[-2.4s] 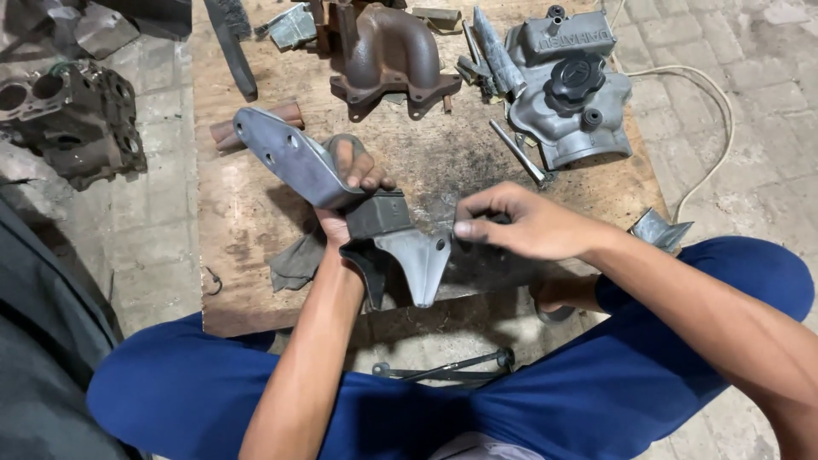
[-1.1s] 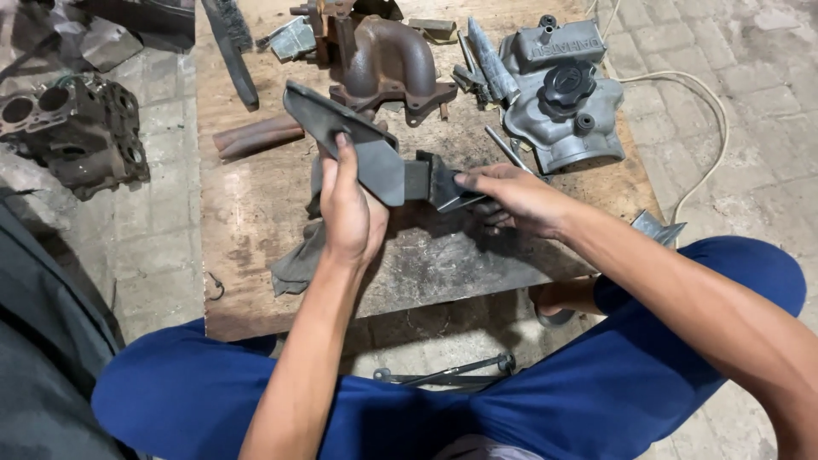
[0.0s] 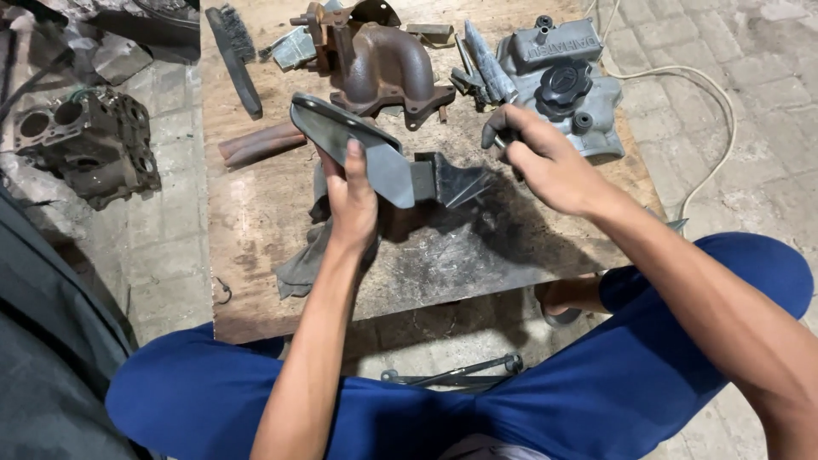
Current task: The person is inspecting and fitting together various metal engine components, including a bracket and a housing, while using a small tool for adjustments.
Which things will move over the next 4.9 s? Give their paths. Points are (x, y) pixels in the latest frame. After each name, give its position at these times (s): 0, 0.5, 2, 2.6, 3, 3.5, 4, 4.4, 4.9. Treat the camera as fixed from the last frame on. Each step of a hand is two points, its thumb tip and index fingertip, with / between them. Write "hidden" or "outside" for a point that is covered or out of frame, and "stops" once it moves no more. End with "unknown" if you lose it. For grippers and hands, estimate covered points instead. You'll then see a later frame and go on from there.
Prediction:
gray metal engine mount bracket: (413, 179) (417, 183) (405, 182) (403, 186) (403, 185) (394, 181) (390, 179) (391, 179) (396, 182)
small dark sandpaper piece: (496, 130) (484, 163) (458, 183) (452, 186) (450, 186) (488, 121) (475, 154) (475, 160) (484, 147)
left hand: (356, 149)/(339, 114) (365, 151)/(361, 124) (343, 143)/(346, 112) (358, 145)/(352, 122) (357, 140)/(349, 116) (331, 140)/(343, 127) (328, 130)/(313, 118) (333, 130)/(316, 119) (335, 144)/(346, 124)
right hand: (504, 156)/(484, 145) (480, 179)/(471, 151) (458, 194)/(455, 185) (457, 194)/(446, 186) (450, 200)/(444, 181) (494, 117)/(477, 112) (473, 151)/(474, 154) (474, 163)/(470, 149) (479, 148)/(476, 136)

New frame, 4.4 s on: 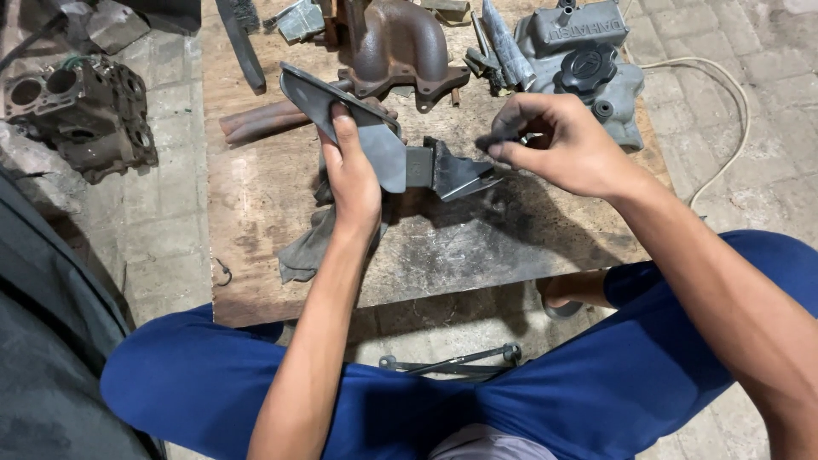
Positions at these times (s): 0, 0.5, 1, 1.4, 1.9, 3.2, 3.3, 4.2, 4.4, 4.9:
gray metal engine mount bracket: (408, 165) (414, 168) (420, 151) (424, 149) (422, 159) (413, 167) (415, 164) (429, 155) (428, 158) (436, 168)
small dark sandpaper piece: (498, 149) (510, 135) (519, 132) (507, 132) (498, 131) (496, 156) (502, 159) (509, 166) stops
left hand: (351, 110)/(333, 98) (353, 125)/(364, 105) (360, 139)/(312, 110) (362, 129)/(340, 108) (332, 108)/(342, 128) (356, 113)/(388, 134) (365, 127)/(386, 145) (400, 132)/(383, 142) (410, 128)/(372, 141) (425, 143)/(393, 137)
right hand: (498, 152)/(494, 137) (505, 136)/(502, 123) (510, 132)/(504, 124) (502, 142)/(496, 133) (499, 134)/(495, 128) (501, 161)/(498, 154) (507, 161)/(504, 155) (510, 162)/(510, 153) (504, 175)/(506, 164) (510, 171)/(510, 159)

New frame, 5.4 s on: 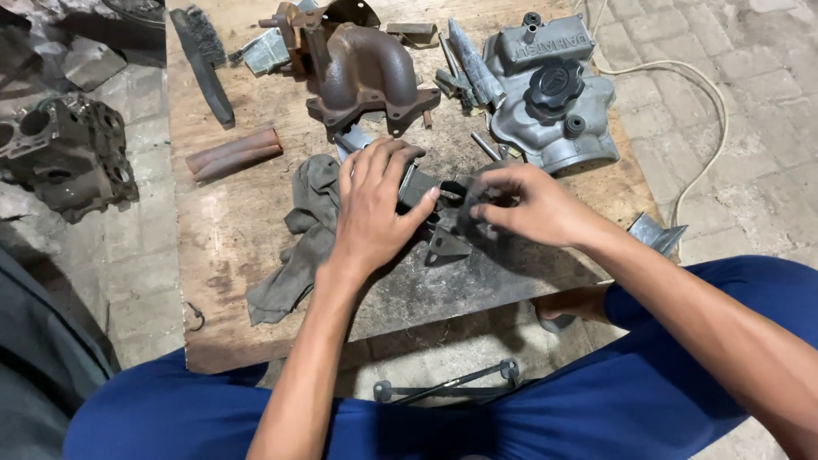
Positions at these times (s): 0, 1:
left hand: (437, 190)/(418, 152) (445, 197)/(444, 171)

